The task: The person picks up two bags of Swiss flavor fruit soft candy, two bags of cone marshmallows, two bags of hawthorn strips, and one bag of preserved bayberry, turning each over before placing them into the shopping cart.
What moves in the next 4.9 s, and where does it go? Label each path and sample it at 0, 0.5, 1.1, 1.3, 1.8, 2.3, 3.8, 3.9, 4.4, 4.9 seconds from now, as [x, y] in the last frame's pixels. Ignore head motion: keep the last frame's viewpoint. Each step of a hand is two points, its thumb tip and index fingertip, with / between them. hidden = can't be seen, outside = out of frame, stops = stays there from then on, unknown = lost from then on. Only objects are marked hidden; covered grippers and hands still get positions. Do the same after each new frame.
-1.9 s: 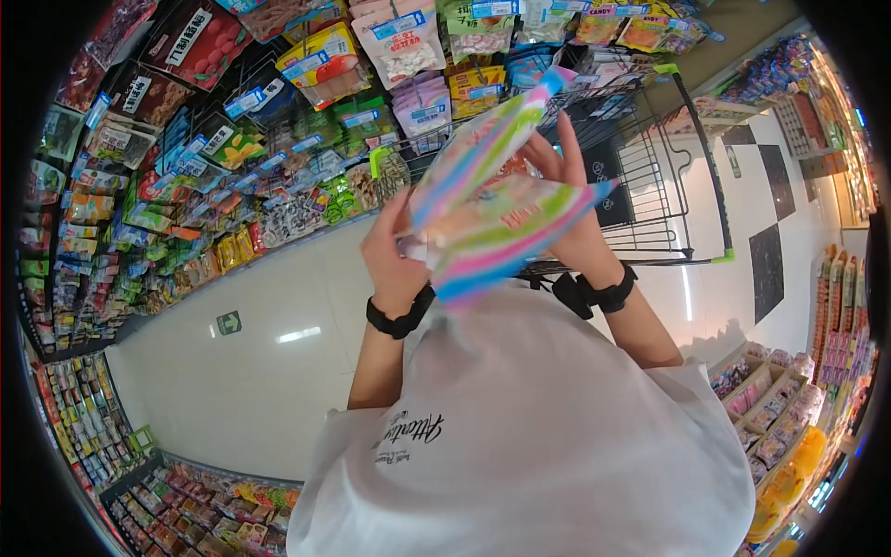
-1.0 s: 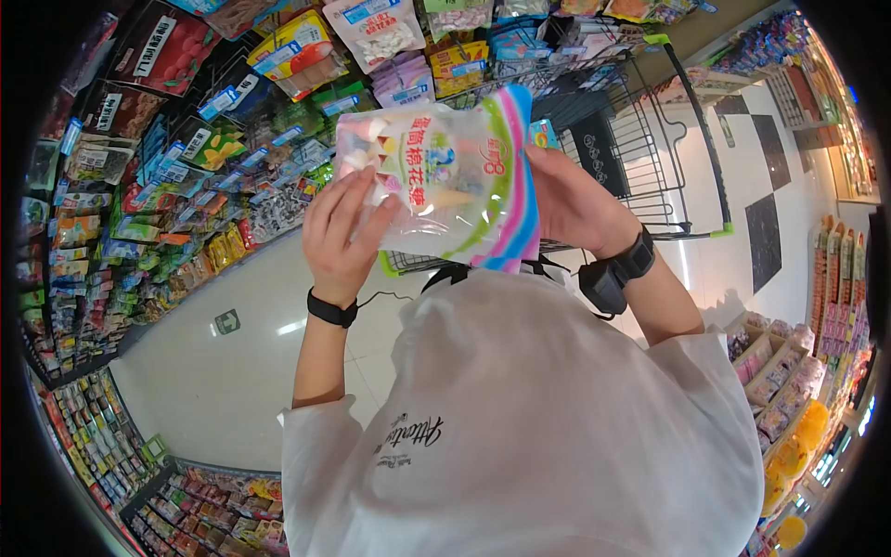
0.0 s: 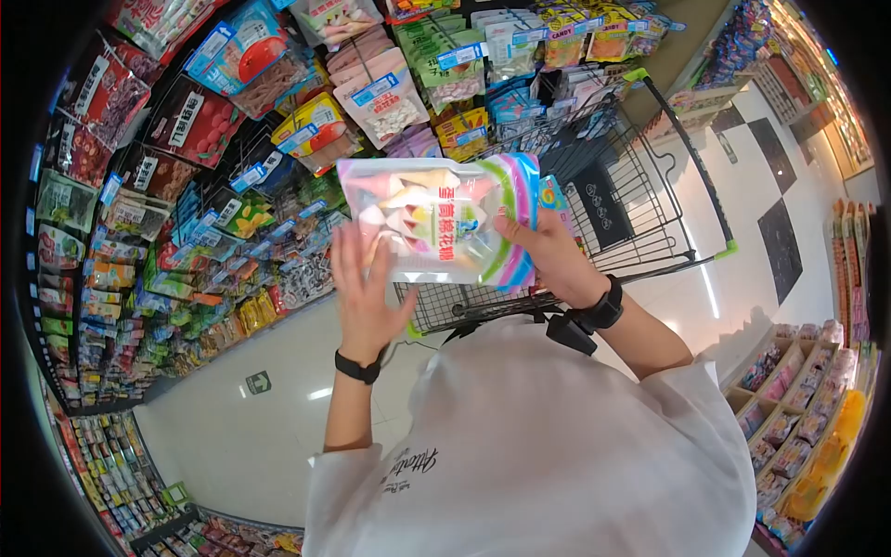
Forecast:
rainbow-striped cone marshmallow bags: [440, 220] [454, 256] [496, 231] [516, 256] [515, 323] [492, 316] stops
left hand: [409, 283]/[386, 236] [431, 291]/[377, 230] [434, 228]/[421, 202] [490, 243]/[486, 238] [506, 267]/[507, 280] [461, 248]/[458, 247] [381, 377]/[379, 379] [348, 337]/[346, 326] [223, 76]/[208, 73] [232, 72]/[225, 75]
right hand: [502, 217]/[489, 207] [521, 271]/[502, 252] [547, 220]/[539, 207] [543, 216]/[544, 212] [538, 278]/[545, 272] [554, 261]/[547, 261] [485, 336]/[499, 329] [430, 294]/[435, 285] [265, 51]/[289, 22] [254, 64]/[261, 57]

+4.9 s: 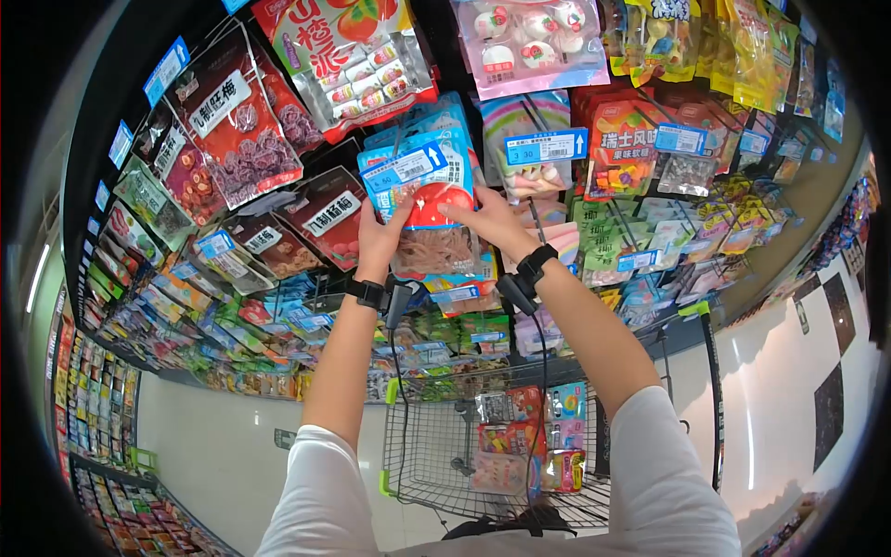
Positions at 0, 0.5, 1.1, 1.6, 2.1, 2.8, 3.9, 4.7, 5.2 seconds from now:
blue hawthorn strips bag: [427, 209] [437, 281] [443, 455] [451, 475] [561, 446] [594, 460] [646, 464] [633, 474] [620, 477]
blue hawthorn strips bag: hidden hidden hidden [336, 512] [413, 533] [473, 538] [470, 500] [500, 506] [518, 504]
left hand: [411, 200]/[396, 193] [384, 284]/[367, 267] [386, 522]/[378, 487] outside/[371, 528] outside/[404, 544] outside/[450, 533] [402, 555]/[404, 525] outside/[433, 532] [450, 540]/[457, 515]
right hand: [445, 210]/[449, 197] [433, 289]/[435, 273] [422, 534]/[440, 494] outside/[468, 534] [572, 549]/[591, 511] [612, 544]/[633, 504] [650, 552]/[661, 517] outside/[653, 527] [632, 549]/[637, 519]

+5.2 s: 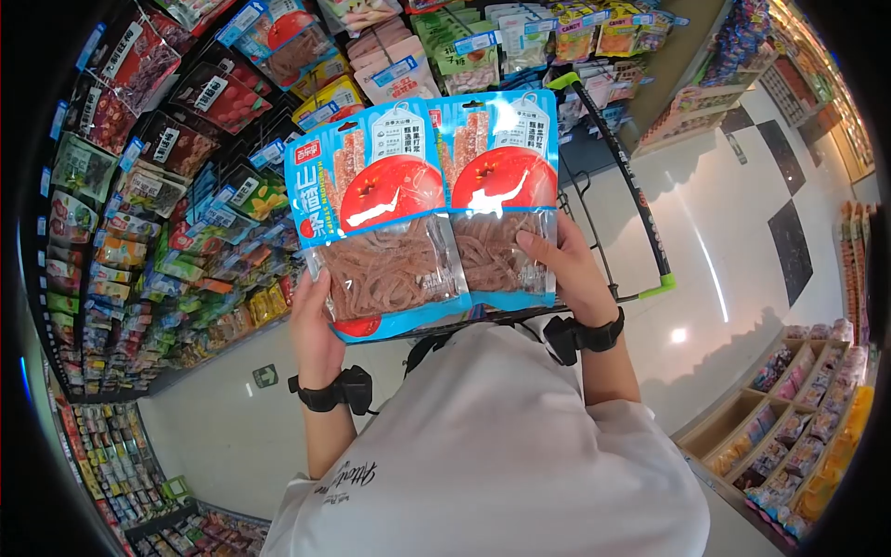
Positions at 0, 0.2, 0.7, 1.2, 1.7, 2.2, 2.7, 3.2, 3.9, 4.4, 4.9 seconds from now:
blue hawthorn strips bag: [504, 198] [499, 209] [487, 219] [490, 211] [479, 200] [475, 220] [480, 211] [430, 250] [360, 263] [394, 260] [436, 235]
blue hawthorn strips bag: [379, 220] [389, 228] [406, 227] [390, 230] [397, 229] [372, 233] [353, 232] [390, 258] [300, 275] [305, 280] [311, 270]
left hand: [318, 274]/[326, 252] [334, 269]/[344, 248] [370, 272]/[375, 252] [372, 290]/[363, 260] [374, 289]/[369, 260] [346, 279]/[350, 263] [331, 289]/[330, 266] [371, 290]/[393, 266] [285, 314]/[319, 288] [349, 318]/[347, 293] [353, 329]/[342, 297]
right hand: [525, 237]/[520, 206] [518, 235]/[508, 213] [498, 246]/[483, 226] [471, 295]/[471, 241] [467, 292]/[467, 262] [492, 248]/[480, 240] [498, 242]/[492, 225] [412, 303]/[402, 240] [388, 279]/[394, 218] [428, 279]/[419, 248] [465, 278]/[463, 231]

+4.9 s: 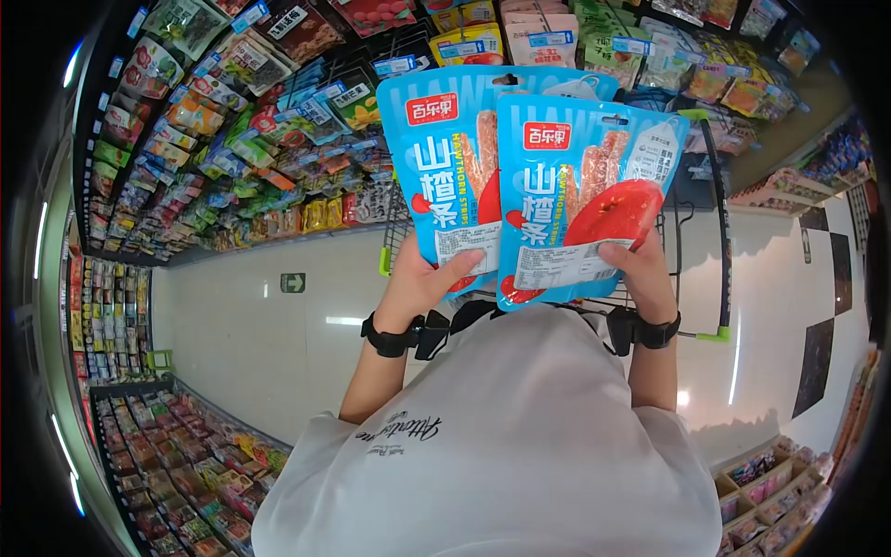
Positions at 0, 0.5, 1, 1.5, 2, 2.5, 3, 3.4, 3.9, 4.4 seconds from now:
blue hawthorn strips bag: [585, 199] [589, 199] [576, 209] [562, 210] [541, 212] [529, 212] [464, 187] [490, 196] [464, 187] [438, 181]
blue hawthorn strips bag: [452, 181] [467, 180] [477, 190] [465, 197] [454, 217] [441, 216] [354, 185] [356, 180] [333, 191] [347, 199]
left hand: [477, 256]/[472, 221] [482, 253]/[483, 220] [477, 232]/[489, 214] [453, 210]/[473, 216] [438, 227]/[459, 228] [428, 232]/[446, 227] [363, 239]/[368, 214] [343, 237]/[347, 213] [315, 252]/[321, 221] [320, 255]/[331, 232]
right hand: [602, 250]/[605, 207] [612, 247]/[608, 210] [608, 237]/[599, 210] [593, 229]/[581, 210] [579, 214]/[562, 210] [564, 216]/[551, 207] [486, 225]/[490, 194] [515, 234]/[525, 203] [481, 227]/[495, 195] [431, 218]/[446, 189]

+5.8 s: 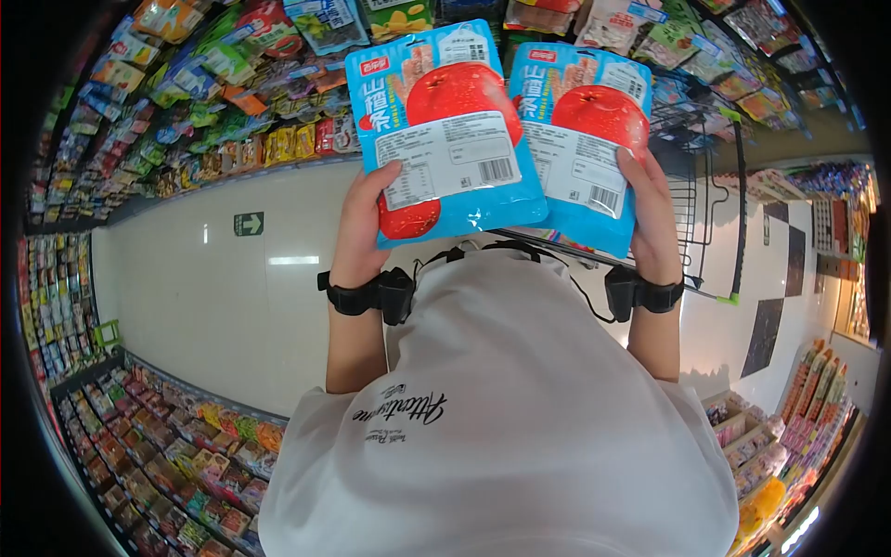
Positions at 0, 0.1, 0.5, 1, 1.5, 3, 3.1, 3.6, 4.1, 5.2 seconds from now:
blue hawthorn strips bag: [582, 148] [580, 145] [583, 134] [498, 129] [454, 133] [488, 212] hidden hidden hidden hidden
blue hawthorn strips bag: [443, 134] [432, 131] [395, 126] [391, 139] [366, 82] [460, 204] [497, 181] [499, 156] [489, 155] [467, 158]
left hand: [390, 163]/[409, 152] [385, 161]/[404, 148] [363, 177]/[374, 156] [394, 175]/[408, 160] [442, 201]/[433, 161] [435, 231]/[442, 189] [450, 184]/[447, 172] [488, 139]/[478, 141] [473, 144]/[462, 155] [449, 243]/[430, 240]
right hand: [623, 151]/[611, 134] [619, 151]/[611, 132] [628, 151]/[624, 132] [561, 129]/[549, 109] [514, 137]/[531, 89] [539, 205]/[526, 194] [553, 164]/[546, 159] [532, 146]/[532, 141] [529, 140]/[532, 138] [555, 267]/[550, 261]

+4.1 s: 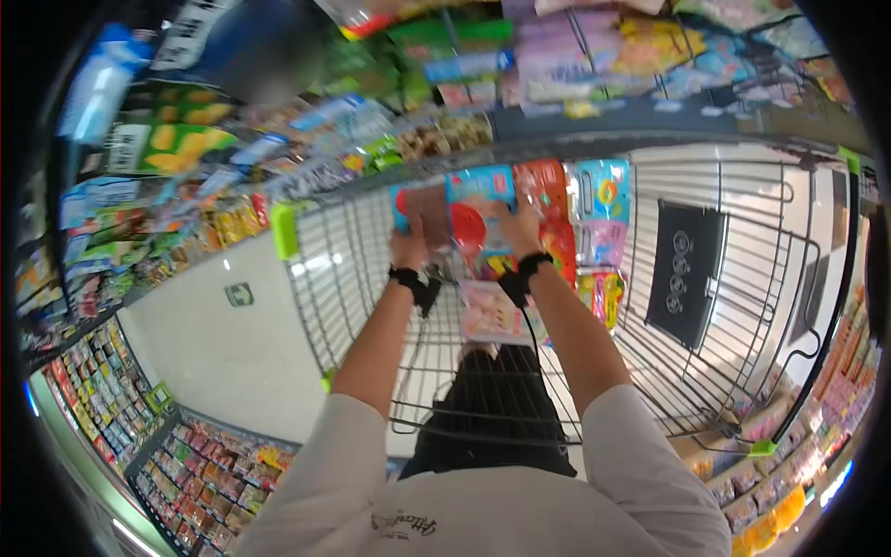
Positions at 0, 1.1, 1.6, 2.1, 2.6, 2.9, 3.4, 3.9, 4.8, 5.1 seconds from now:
blue hawthorn strips bag: [454, 212] [422, 228] [422, 228] [422, 228] [422, 228] [422, 228] hidden hidden hidden hidden
left hand: [419, 217]/[412, 229] [397, 443]/[383, 413] [273, 442]/[281, 408] unknown
right hand: [502, 203]/[509, 191] [538, 454]/[532, 444] [465, 543]/[454, 518] unknown

